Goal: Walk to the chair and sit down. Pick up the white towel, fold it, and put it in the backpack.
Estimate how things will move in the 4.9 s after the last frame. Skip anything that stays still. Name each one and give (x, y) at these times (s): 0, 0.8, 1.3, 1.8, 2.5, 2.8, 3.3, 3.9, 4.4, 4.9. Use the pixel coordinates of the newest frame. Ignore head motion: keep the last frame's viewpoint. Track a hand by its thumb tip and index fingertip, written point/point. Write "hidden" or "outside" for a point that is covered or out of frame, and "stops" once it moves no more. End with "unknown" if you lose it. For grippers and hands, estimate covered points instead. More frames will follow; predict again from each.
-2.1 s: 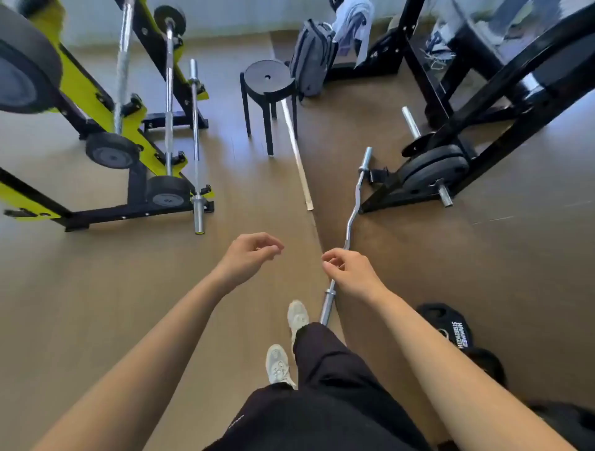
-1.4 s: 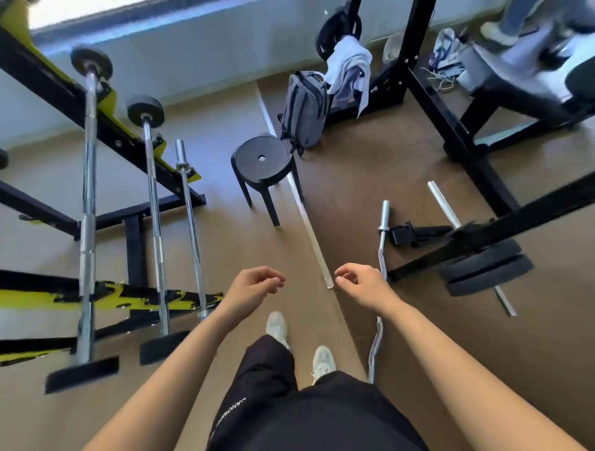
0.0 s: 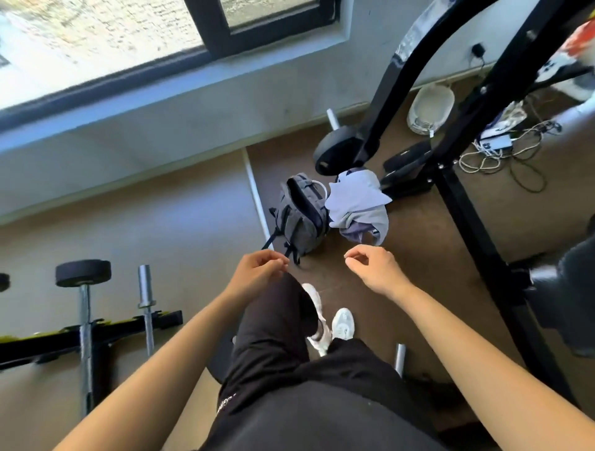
white towel: (355, 195) (355, 195) (351, 195) (349, 196) (325, 199) (273, 218) (247, 243) (234, 221) (271, 240) (273, 248)
left hand: (278, 265)/(287, 267) (280, 202)/(282, 205) (288, 238)/(290, 242) (286, 238)/(288, 243) (307, 210)/(313, 206) (263, 206)/(265, 207) (238, 213)/(239, 216) (188, 186)/(193, 191) (234, 219)/(234, 226) (264, 241)/(267, 248)
right hand: (348, 259)/(345, 259) (290, 215)/(291, 216) (345, 208)/(350, 218) (359, 206)/(363, 203) (310, 205)/(311, 201) (269, 225)/(272, 221) (246, 244)/(257, 241) (275, 258)/(282, 257) (299, 240)/(302, 241) (265, 249)/(269, 239)

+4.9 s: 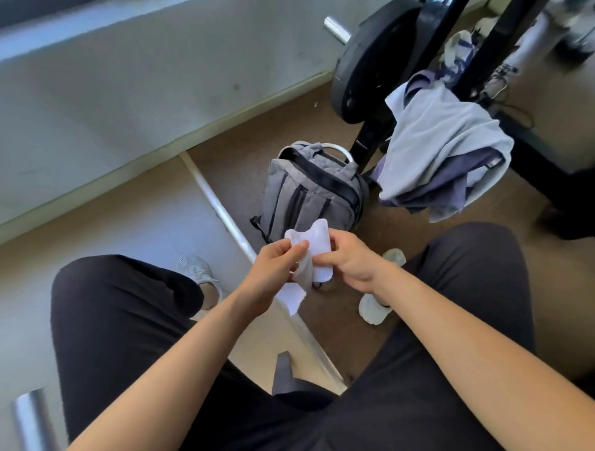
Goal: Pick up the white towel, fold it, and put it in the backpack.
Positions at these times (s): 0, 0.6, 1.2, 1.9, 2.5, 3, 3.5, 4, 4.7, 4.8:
white towel: (307, 259) (302, 278) (308, 294) (301, 277) (324, 266) (323, 247) (286, 261) (293, 246) (287, 263) (287, 263)
left hand: (306, 240)/(310, 255) (293, 246)/(295, 257) (312, 275)/(309, 252) (280, 260)/(281, 253) (308, 281)/(306, 265) (273, 262)/(273, 267) (239, 234)/(213, 249) (232, 223)/(231, 227) (227, 216)/(226, 230) (228, 215)/(226, 230)
right hand: (308, 257)/(304, 240) (313, 250)/(309, 236) (311, 255)/(305, 231) (323, 237)/(323, 235) (342, 226)/(340, 222) (376, 214)/(371, 206) (360, 223)/(363, 228) (349, 232)/(352, 236) (354, 223)/(356, 228) (353, 221)/(354, 226)

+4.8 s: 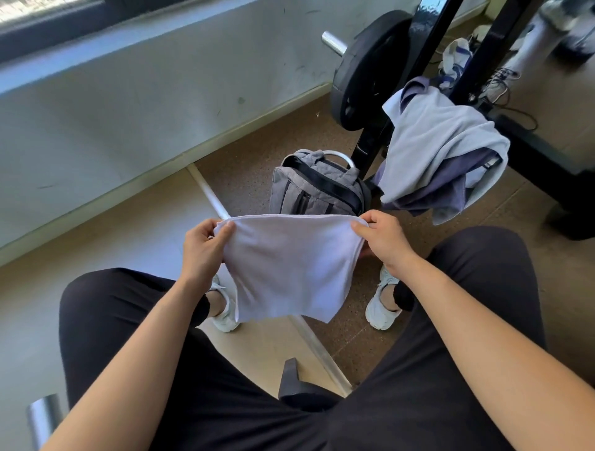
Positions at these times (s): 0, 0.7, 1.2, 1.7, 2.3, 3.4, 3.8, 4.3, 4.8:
white towel: (290, 265) (305, 276) (299, 259) (301, 271) (327, 256) (335, 264) (344, 265) (344, 269) (303, 261)
left hand: (232, 220)/(232, 234) (302, 249)/(298, 259) (295, 253)/(284, 250) (296, 252)/(290, 249) (300, 267)/(299, 269) (305, 270)/(310, 271) (281, 296)/(275, 292) (334, 295)/(330, 252) (292, 252)/(295, 264)
right hand: (354, 223)/(355, 229) (306, 256)/(307, 250) (316, 258)/(303, 241) (307, 260)/(309, 245) (343, 234)/(342, 237) (346, 244)/(338, 244) (362, 242)/(362, 247) (341, 251)/(333, 249) (328, 254)/(327, 243)

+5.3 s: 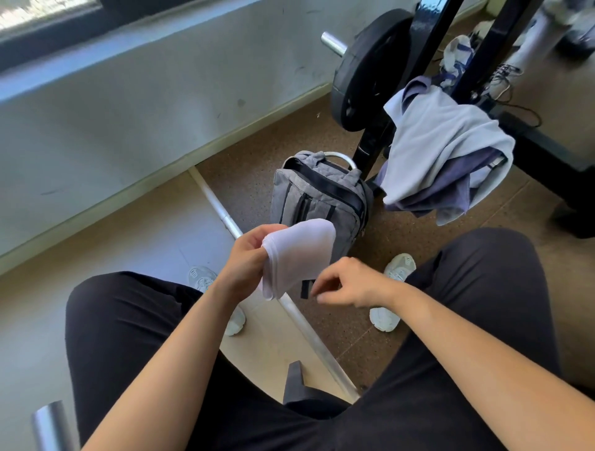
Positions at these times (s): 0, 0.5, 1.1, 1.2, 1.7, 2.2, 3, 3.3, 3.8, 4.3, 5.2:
white towel: (297, 254) (298, 262) (301, 252) (301, 248) (305, 249) (309, 256) (315, 232) (337, 224) (366, 195) (330, 193) (303, 222)
gray backpack: (320, 200) (320, 200) (320, 200) (320, 200) (320, 200) (320, 200) (320, 200) (320, 200) (313, 209) stops
left hand: (276, 256)/(289, 238) (287, 249)/(291, 244) (293, 248)/(297, 249) (293, 258)/(296, 249) (287, 258)/(293, 237) (293, 240)/(298, 248) (309, 238)/(302, 218) (316, 213)/(311, 192) (297, 219)/(304, 221) (286, 240)/(278, 245) (286, 233)/(289, 184)
right hand: (318, 298)/(311, 292) (323, 250)/(320, 242) (320, 251)/(322, 225) (321, 258)/(323, 223) (333, 248)/(325, 224) (351, 253)/(320, 251) (326, 253)/(318, 209) (344, 237)/(340, 205) (373, 196)/(377, 179) (336, 188)/(336, 186) (316, 222)/(309, 206)

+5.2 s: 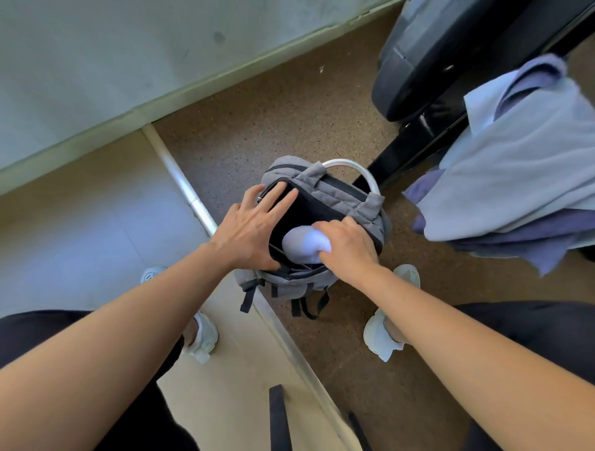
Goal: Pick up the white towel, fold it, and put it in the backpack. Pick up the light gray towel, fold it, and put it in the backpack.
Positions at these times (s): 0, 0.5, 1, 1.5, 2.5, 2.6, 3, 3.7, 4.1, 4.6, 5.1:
white towel: (306, 245) (301, 259) hidden hidden hidden hidden hidden hidden hidden hidden hidden
light gray towel: (516, 163) (516, 163) (516, 163) (523, 160) (492, 132) (483, 124) (468, 125) (412, 142) (388, 198) (357, 255) (367, 254)
purple towel: (530, 237) (530, 237) (530, 237) (530, 237) (516, 200) (517, 205) (522, 232) (512, 217) (527, 198) (522, 163) (554, 159)
gray backpack: (314, 228) (315, 232) (325, 224) (353, 262) stops
left hand: (283, 267)/(292, 193) (285, 264)/(296, 184) (310, 225)/(313, 196) (439, 236)/(446, 232) (577, 39)/outside (572, 44)/(553, 82) (407, 177)/(404, 170) (306, 154)/(300, 143) (345, 262)/(348, 255) (443, 256)/(436, 243) (447, 236)/(454, 234)
right hand: (324, 248)/(316, 223) (311, 268)/(309, 250) (376, 256)/(369, 239) (544, 202)/(566, 205) (568, 210)/outside (566, 211)/(583, 199) (554, 182)/outside outside outside outside outside

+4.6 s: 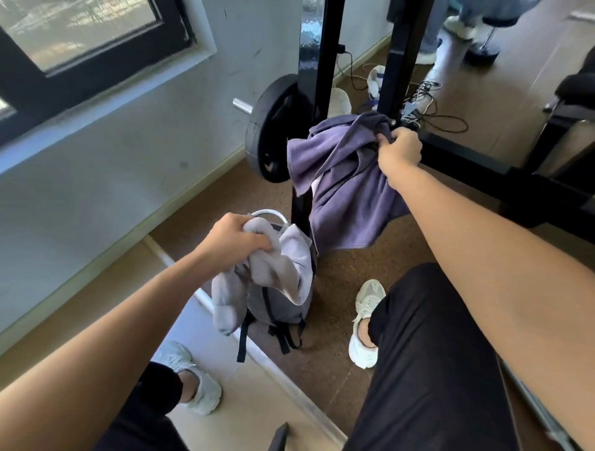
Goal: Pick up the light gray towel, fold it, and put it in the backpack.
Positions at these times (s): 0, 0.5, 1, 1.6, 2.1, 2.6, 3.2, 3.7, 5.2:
light gray towel: (262, 268) (269, 265) (265, 270) (270, 268) (266, 267) (266, 264) (242, 291) (275, 338) (237, 339)
purple towel: (349, 181) (346, 175) (341, 178) (344, 170) (339, 180) (344, 177) (352, 186) stops
left hand: (269, 244)/(269, 239) (269, 233)/(272, 231) (263, 237)/(265, 236) (268, 232)/(270, 233) (265, 230)/(266, 231) (264, 227)/(268, 227) (218, 236)/(227, 242) (252, 324)/(255, 312) (221, 298)/(223, 316)
right hand: (382, 135)/(386, 145) (380, 140)/(392, 128) (338, 163)/(356, 138) (347, 186)/(366, 145) (345, 193)/(361, 147) (349, 202)/(353, 163) (259, 287)/(254, 284) (248, 303)/(245, 319) (274, 315)/(269, 319)

